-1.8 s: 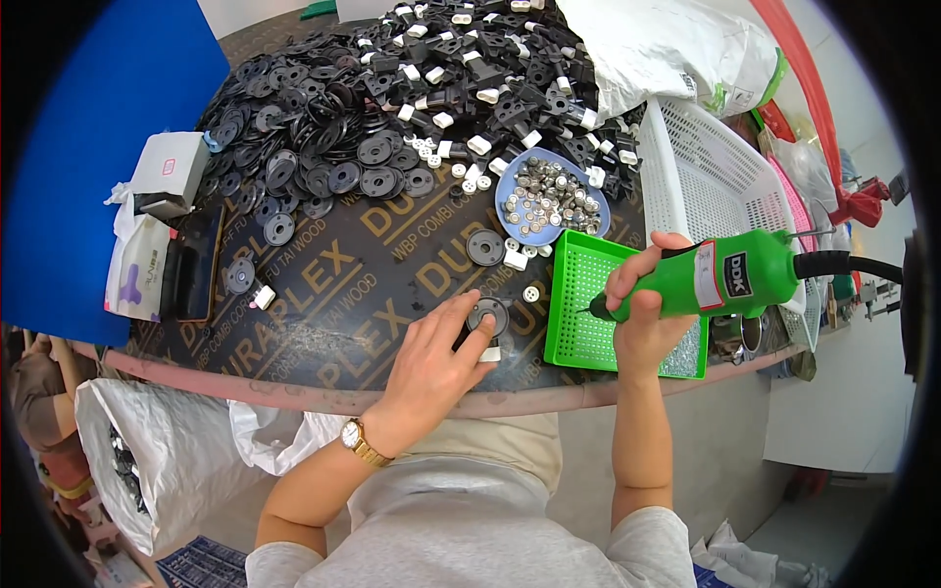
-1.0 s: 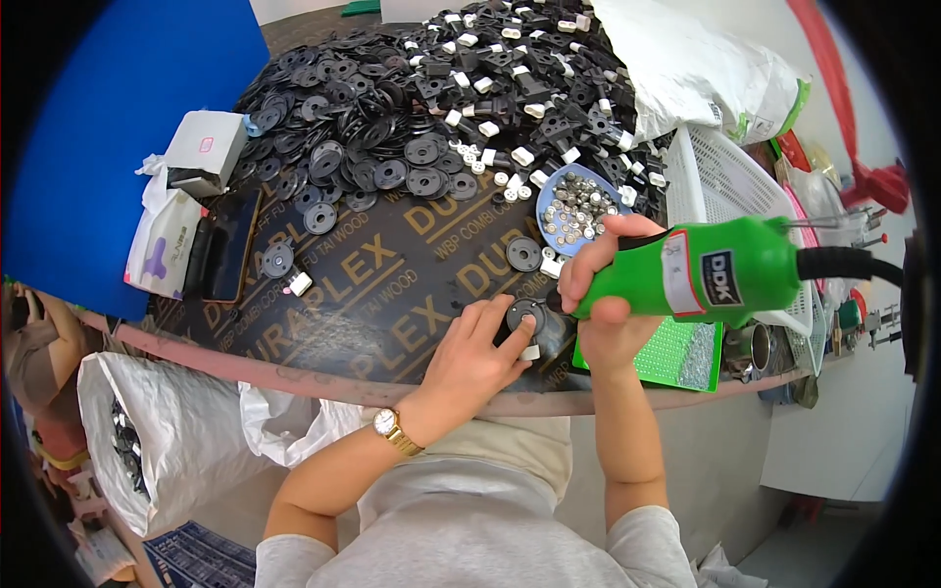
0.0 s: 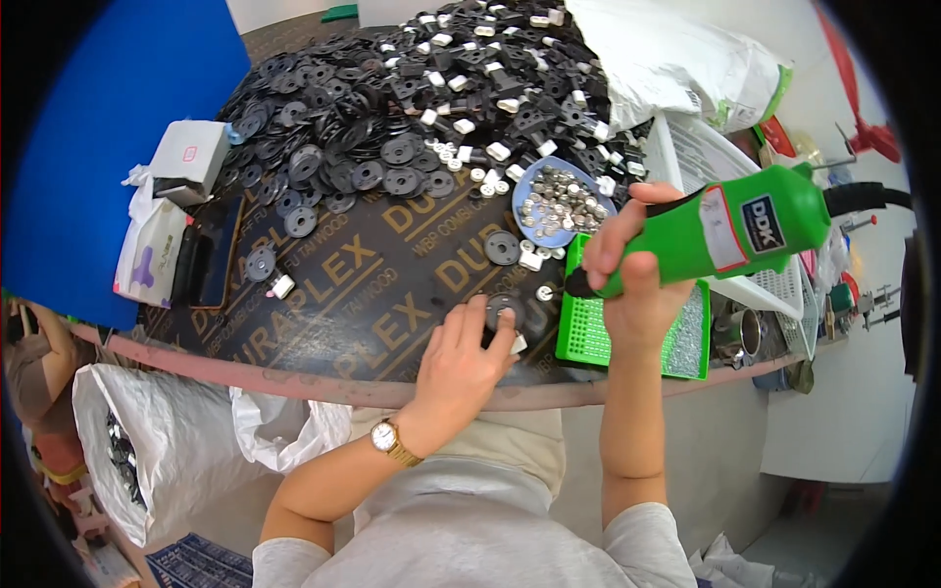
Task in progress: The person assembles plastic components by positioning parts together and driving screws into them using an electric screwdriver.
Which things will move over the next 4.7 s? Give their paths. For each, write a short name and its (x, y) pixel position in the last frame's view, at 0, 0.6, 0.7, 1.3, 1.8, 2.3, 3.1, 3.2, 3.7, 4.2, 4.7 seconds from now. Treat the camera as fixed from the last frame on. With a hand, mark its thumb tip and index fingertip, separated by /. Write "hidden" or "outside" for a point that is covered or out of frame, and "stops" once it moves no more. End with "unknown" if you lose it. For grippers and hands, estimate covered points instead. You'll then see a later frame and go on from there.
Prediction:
green electric screwdriver: (709, 232) (699, 256) (698, 258) (713, 269) (587, 232) (581, 209) (743, 263) (726, 260) (704, 256) (706, 264) (692, 248)
black disc assembly with white plug: (506, 319) (477, 319) (476, 320) (480, 312) (475, 313) (480, 312) (278, 423) (285, 420) hidden hidden hidden
black disc assembly with white plug: (266, 270) (266, 270) (266, 270) (266, 270) (266, 270) (266, 270) (266, 270) (266, 270) (266, 270) (266, 270) (452, 287)
left hand: (505, 359)/(511, 315) (474, 347)/(478, 317) (473, 347)/(477, 318) (479, 339)/(477, 317) (480, 340)/(475, 317) (483, 342)/(478, 323) (278, 434)/(272, 432) (282, 424)/(280, 423) (260, 405)/(259, 408) (279, 324)/(258, 292) (451, 334)/(445, 284)
right hand: (625, 259)/(632, 186) (631, 268)/(651, 229) (637, 271)/(651, 227) (636, 299)/(632, 205) (459, 285)/(499, 211) (467, 252)/(505, 212) (730, 289)/(700, 213) (706, 280)/(689, 213) (672, 276)/(665, 216) (680, 281)/(680, 219) (653, 280)/(628, 183)

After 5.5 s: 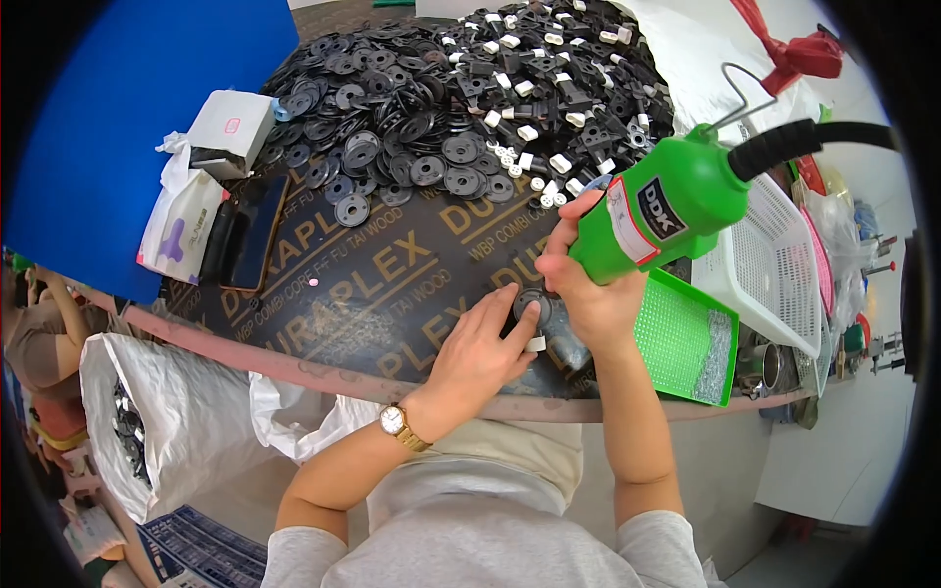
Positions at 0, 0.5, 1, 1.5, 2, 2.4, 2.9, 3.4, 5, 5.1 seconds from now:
green electric screwdriver: (641, 218) (676, 233) (757, 280) (745, 276) (700, 265) (650, 217) (639, 200) (760, 273) (698, 271) (700, 268)
black disc assembly with white plug: (532, 315) (540, 316) (537, 314) (538, 315) (542, 313) (542, 314) (545, 314) (509, 314) (522, 317) (521, 317)
left hand: (525, 355)/(535, 306) (533, 354)/(540, 310) (531, 355)/(543, 308) (532, 355)/(544, 309) (535, 352)/(543, 308) (535, 351)/(543, 307) (538, 353)/(548, 308) (505, 339)/(507, 312) (530, 338)/(521, 314) (529, 336)/(521, 312)
right hand: (530, 262)/(567, 206) (584, 248)/(611, 202) (726, 277)/(725, 242) (703, 270)/(715, 244) (645, 285)/(634, 202) (542, 249)/(573, 201) (527, 235)/(564, 196) (721, 264)/(727, 233) (645, 329)/(608, 216) (651, 329)/(610, 215)

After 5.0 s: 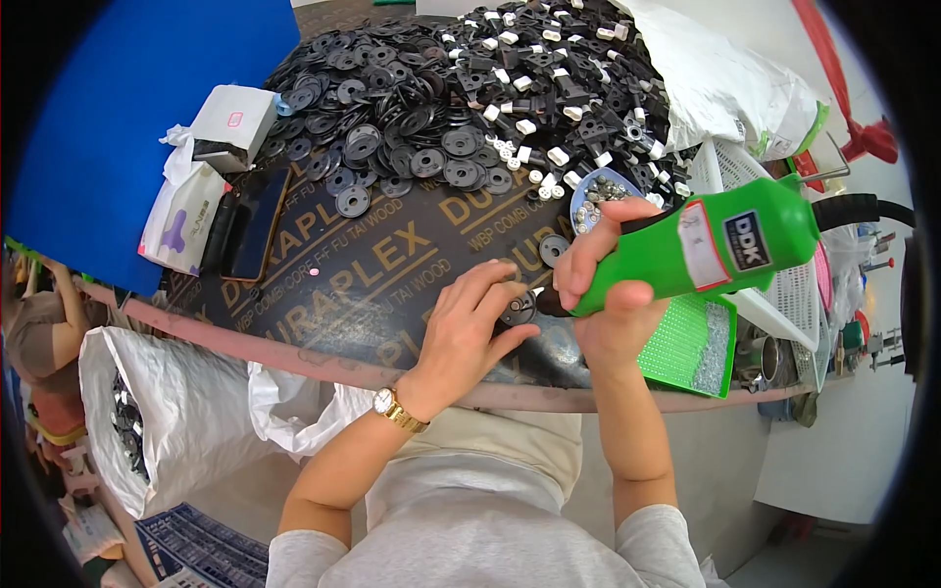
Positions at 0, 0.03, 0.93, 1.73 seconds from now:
green electric screwdriver: (691, 250) (692, 247) (698, 246) (630, 206)
right hand: (640, 304)/(602, 200) (646, 304)/(604, 199) (645, 300)/(612, 195) (520, 235)/(560, 202)

